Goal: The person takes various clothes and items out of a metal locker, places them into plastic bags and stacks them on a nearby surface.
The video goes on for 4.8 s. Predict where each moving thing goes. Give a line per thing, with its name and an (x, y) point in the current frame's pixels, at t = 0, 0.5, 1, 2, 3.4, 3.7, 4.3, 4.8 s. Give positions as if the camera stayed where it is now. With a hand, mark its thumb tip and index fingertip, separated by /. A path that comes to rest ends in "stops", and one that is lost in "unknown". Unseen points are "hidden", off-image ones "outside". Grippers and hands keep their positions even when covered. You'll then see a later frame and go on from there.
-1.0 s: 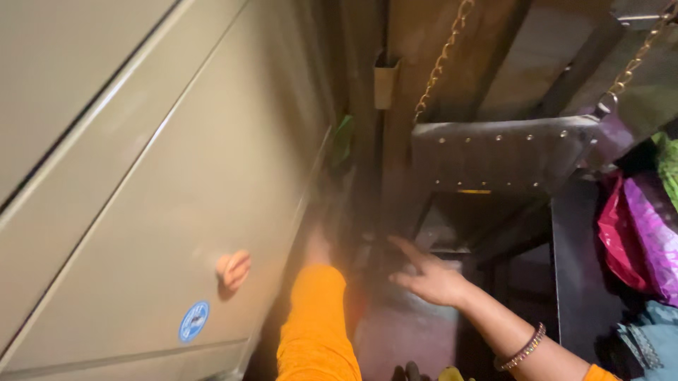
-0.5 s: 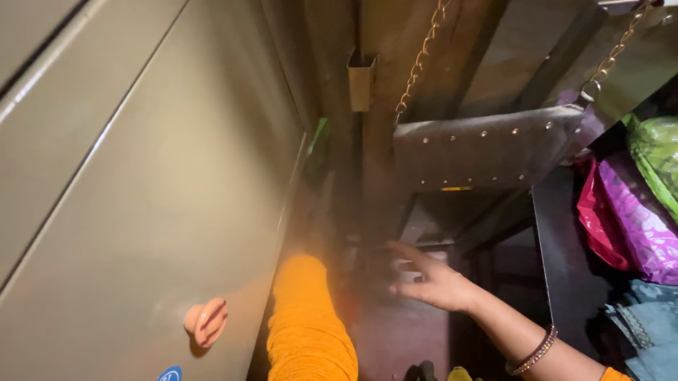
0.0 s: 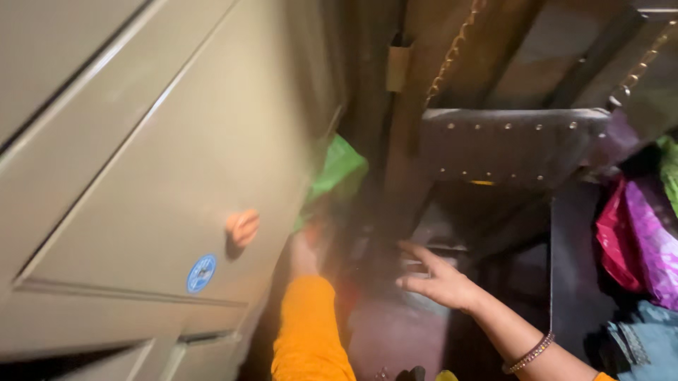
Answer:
green plastic bag with folded clothes bundle: (335, 178) (309, 231) (306, 251) (297, 273) (326, 304) (365, 338) outside outside
left hand: (312, 224)/(318, 230) (283, 281)/(302, 280) (274, 315)/(276, 305) (288, 294)/(308, 295) (337, 346)/(351, 338) (388, 371)/(398, 356) outside outside
right hand: (402, 286)/(401, 243) (354, 296)/(377, 216) (346, 231)/(337, 229) (317, 253)/(319, 232) (378, 298)/(367, 293) (416, 319)/(403, 311) outside/(634, 374) outside

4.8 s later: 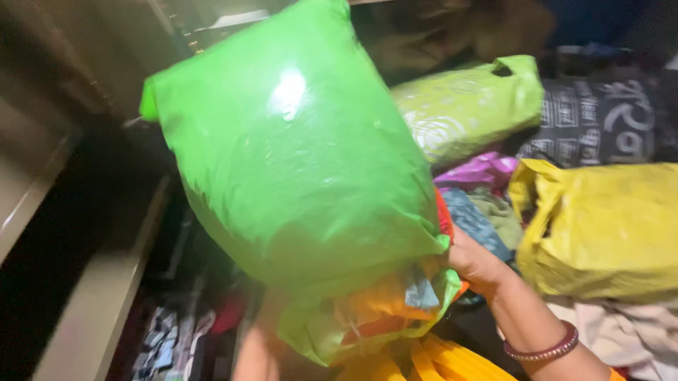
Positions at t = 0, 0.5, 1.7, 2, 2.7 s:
green plastic bag with folded clothes bundle: (305, 180) (554, 180) (547, 190) (536, 187) (450, 170)
left hand: (324, 258)/(340, 242) (409, 169)/(408, 168) (391, 163)/(378, 154) (358, 178)/(346, 169) (244, 229)/(237, 216)
right hand: (423, 249)/(406, 212) (447, 268)/(435, 260) (485, 152)/(503, 126) (487, 148)/(504, 121) (308, 204)/(302, 180)

